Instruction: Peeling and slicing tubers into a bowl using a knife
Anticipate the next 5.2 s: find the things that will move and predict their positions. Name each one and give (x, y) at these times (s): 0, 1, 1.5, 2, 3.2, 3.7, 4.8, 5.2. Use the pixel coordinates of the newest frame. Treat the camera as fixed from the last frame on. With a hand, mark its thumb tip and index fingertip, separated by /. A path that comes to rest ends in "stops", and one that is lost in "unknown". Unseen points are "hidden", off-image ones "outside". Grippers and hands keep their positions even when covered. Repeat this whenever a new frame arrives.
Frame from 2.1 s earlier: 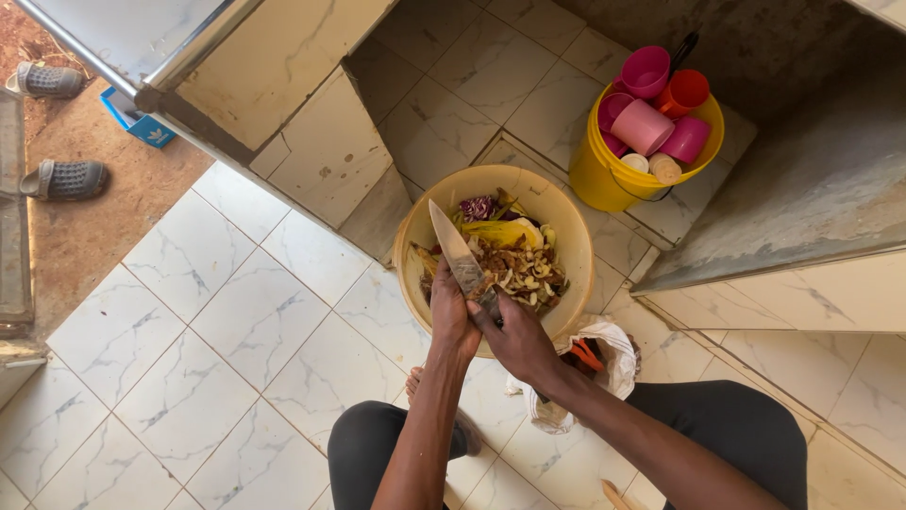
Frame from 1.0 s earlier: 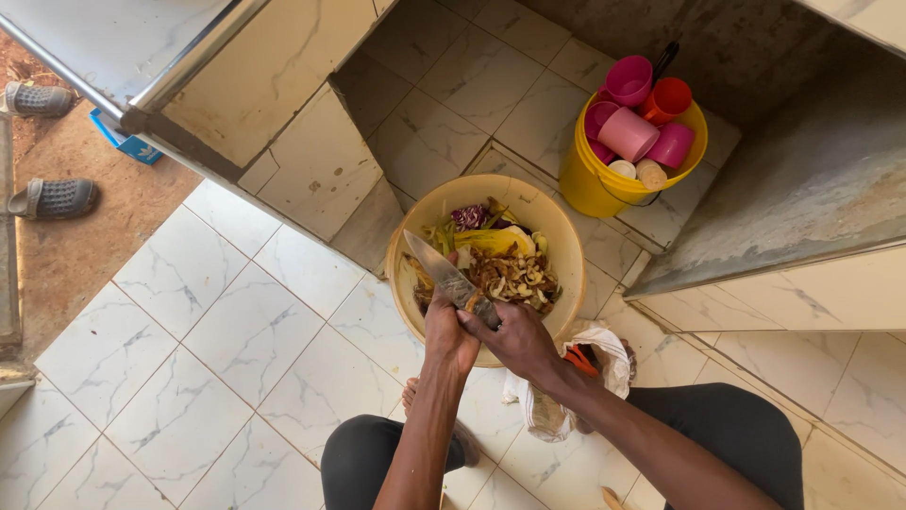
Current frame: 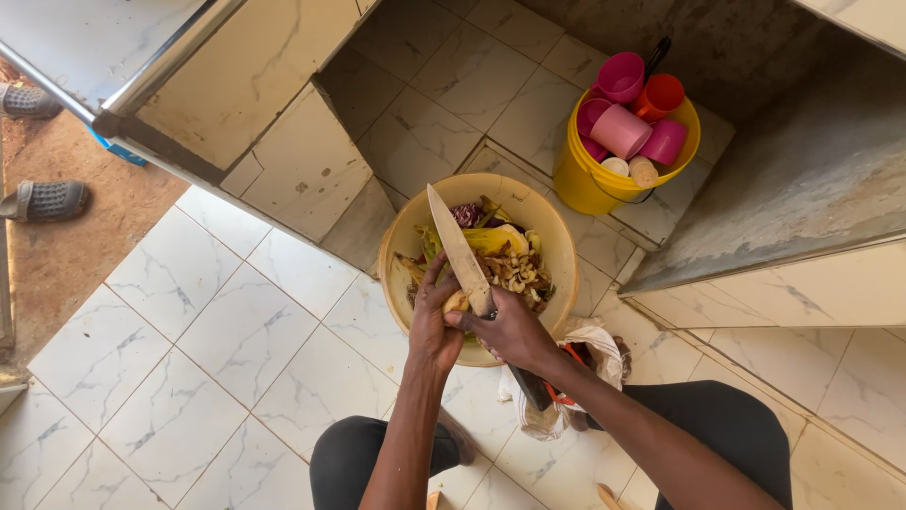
large kitchen knife: (473, 280) (445, 295) (508, 283) (581, 244) (634, 268) (634, 330) (634, 328) (651, 315)
peeled oblong potato: (454, 303) (449, 311) (366, 270) hidden hidden hidden hidden hidden
left hand: (464, 282)/(453, 251) (433, 280)/(438, 258) (377, 268)/(355, 226) unknown
right hand: (449, 310)/(478, 319) (450, 312)/(472, 340) (518, 248)/(495, 297) (589, 218)/(566, 258) (637, 323)/(651, 291) (613, 375)/(631, 367) (616, 367)/(632, 358) (628, 359)/(647, 351)

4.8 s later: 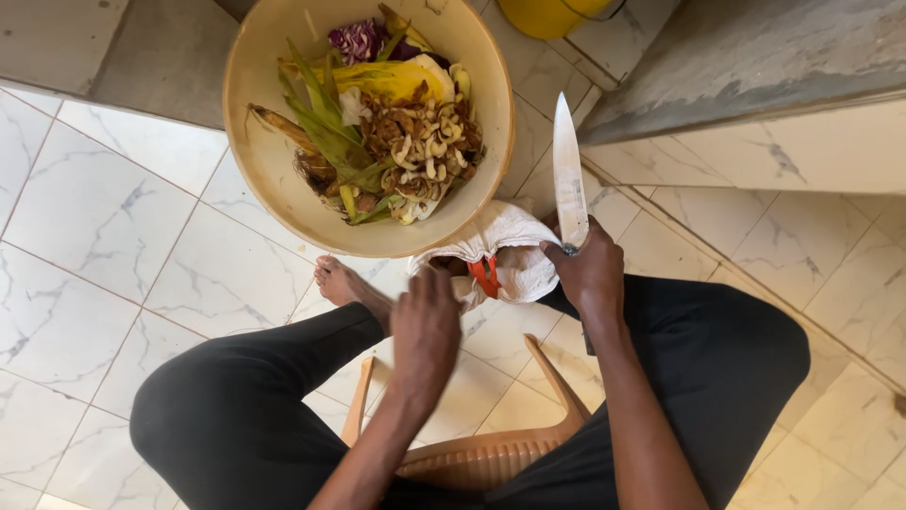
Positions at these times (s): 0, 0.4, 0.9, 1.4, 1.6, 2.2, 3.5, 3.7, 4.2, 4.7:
large kitchen knife: (571, 195) (593, 178) (576, 177) (561, 177) (562, 172) (546, 183) (574, 175) (572, 178) (567, 179) (559, 185)
white bag with red handles: (488, 259) (495, 270) (491, 269) (487, 271) (482, 269) (467, 267) (488, 256) (484, 259) (482, 263) (486, 270)
left hand: (453, 308)/(437, 280) (475, 343)/(502, 326) (466, 347)/(496, 323) (469, 361)/(489, 337) (466, 298)/(462, 292) (471, 260)/(461, 257) (544, 275)/(546, 278) (473, 270)/(476, 272) (458, 268)/(449, 268) (454, 327)/(450, 323)
right hand: (545, 243)/(564, 230) (560, 232)/(581, 221) (549, 232)/(573, 217) (541, 234)/(575, 209) (544, 233)/(575, 210) (540, 240)/(568, 212) (564, 240)/(588, 213) (563, 239)/(593, 211) (559, 243)/(591, 212) (558, 245)/(586, 218)

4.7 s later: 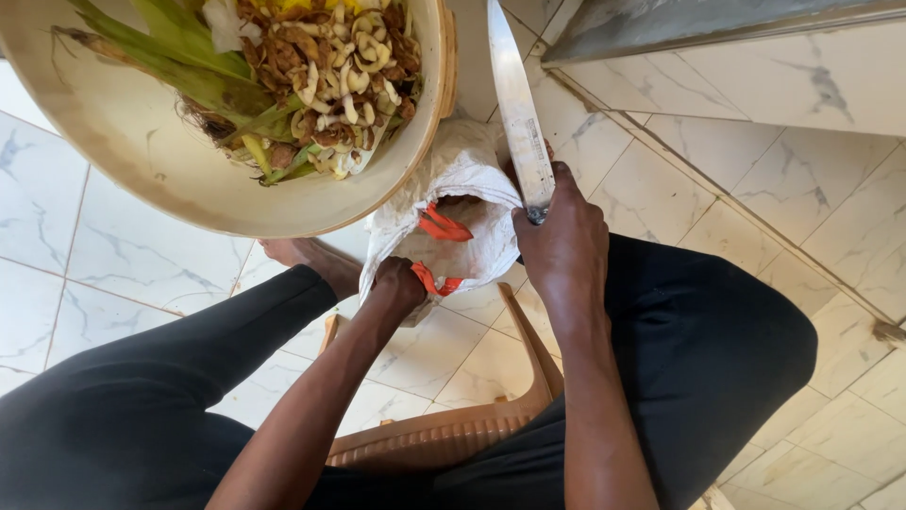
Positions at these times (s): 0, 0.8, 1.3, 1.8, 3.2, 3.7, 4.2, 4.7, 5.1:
large kitchen knife: (522, 127) (573, 119) (550, 133) (589, 144) outside outside outside (415, 104) (212, 220)
white bag with red handles: (446, 227) (461, 217) (437, 205) (454, 221) (503, 110) outside outside outside outside
handful of small brown potatoes: hidden hidden hidden hidden (516, 65) outside outside (289, 170) (226, 252)
left hand: (420, 284)/(416, 279) (444, 248)/(430, 236) (488, 239)/(484, 241) (450, 247)/(439, 240) (520, 24)/(507, 55) outside outside (268, 130)/(311, 86) (165, 194)/(245, 209)
right hand: (519, 210)/(558, 170) (543, 192)/(588, 151) (524, 187)/(555, 158) (553, 206)/(562, 182) (699, 106)/(729, 47) (614, 105)/(622, 74) (594, 113)/(604, 68) (354, 160)/(378, 175) (210, 304)/(265, 306)

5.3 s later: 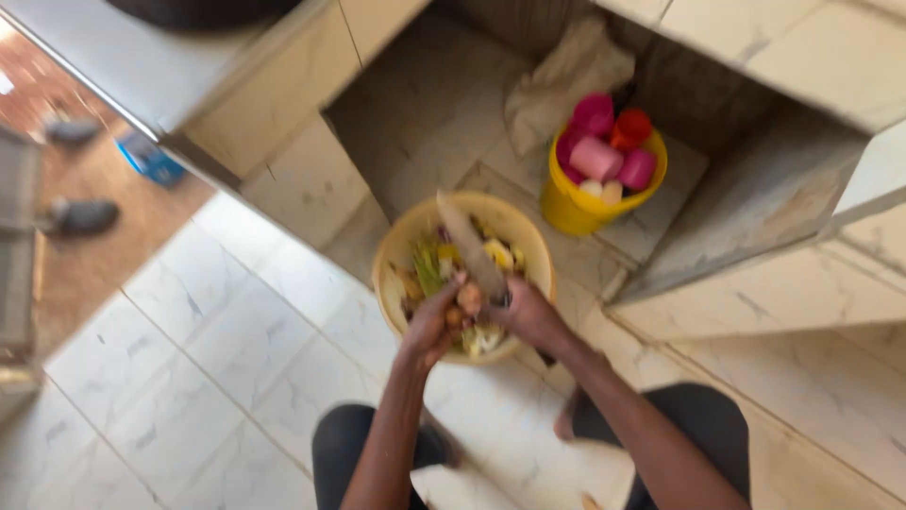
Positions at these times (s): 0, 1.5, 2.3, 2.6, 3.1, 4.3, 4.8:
left hand: (465, 268)/(474, 291) (468, 283)/(479, 272) (479, 294)/(487, 273) (474, 294)/(484, 270) (470, 285)/(483, 274) (466, 282)/(485, 278) (468, 294)/(488, 275)
right hand: (467, 302)/(478, 299) (476, 286)/(494, 306) (482, 287)/(498, 306) (482, 294)/(485, 303) (485, 289)/(489, 311) (478, 288)/(490, 309) (486, 289)/(492, 309)

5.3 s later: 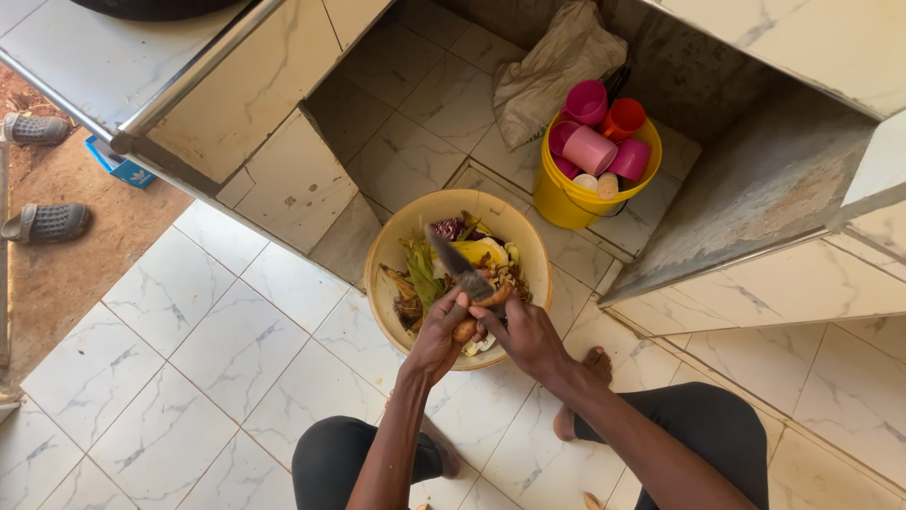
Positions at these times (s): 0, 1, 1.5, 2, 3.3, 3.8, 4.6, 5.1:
large kitchen knife: (464, 272) (496, 274) (480, 272) (483, 274) (490, 270) (473, 256) (488, 278) (482, 275)
handful of small brown potatoes: (470, 317) (470, 298) (467, 305) (468, 311) (465, 299) (469, 300) (468, 295) (465, 302)
left hand: (466, 294)/(485, 274) (472, 299)/(473, 271) (465, 290)/(475, 272) (469, 295)/(477, 278) (453, 282)/(464, 269) (469, 297)/(463, 284) (477, 300)/(469, 275) (464, 283)/(473, 281)
right hand: (475, 307)/(499, 313) (480, 294)/(486, 305) (484, 290)/(489, 316) (482, 298)/(487, 311) (484, 287)/(486, 310) stops

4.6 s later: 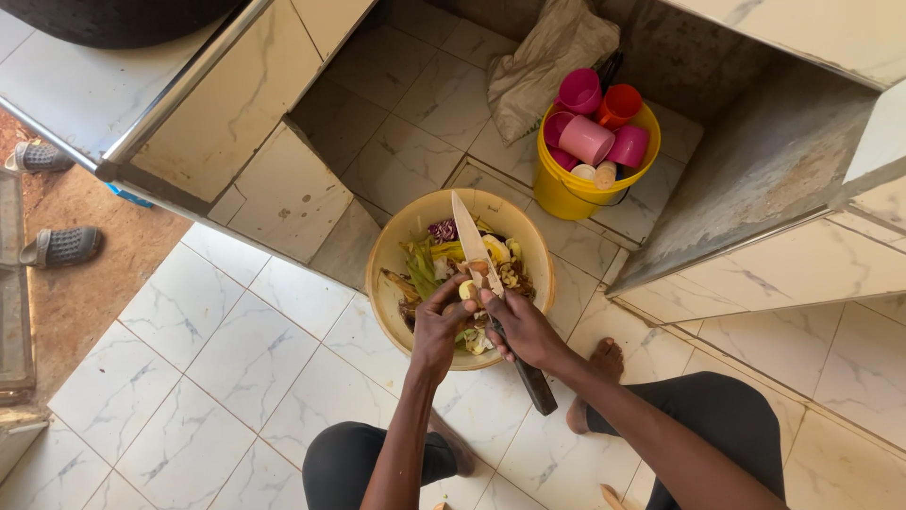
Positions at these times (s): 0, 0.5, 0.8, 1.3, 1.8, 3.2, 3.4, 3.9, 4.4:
large kitchen knife: (486, 280) (479, 277) (490, 275) (490, 280) (481, 283) (484, 276) (468, 263) (473, 285) (465, 269)
handful of small brown potatoes: (467, 297) (464, 306) (469, 310) (473, 310) (467, 307) (462, 300) (459, 307) stops
left hand: (476, 302)/(468, 278) (461, 287)/(472, 284) (460, 288)/(486, 298) (466, 300)/(478, 279) (465, 310)/(472, 285) (458, 298)/(470, 280) (457, 295)/(468, 279) (442, 287)/(468, 280) (454, 293)/(467, 272)
right hand: (483, 290)/(491, 315) (480, 289)/(491, 316) (484, 287)/(496, 313) (489, 280)/(494, 314) (474, 302)/(492, 325) (465, 297)/(477, 304) (467, 291)/(473, 295) (467, 285)/(477, 315) (463, 299)/(479, 319)

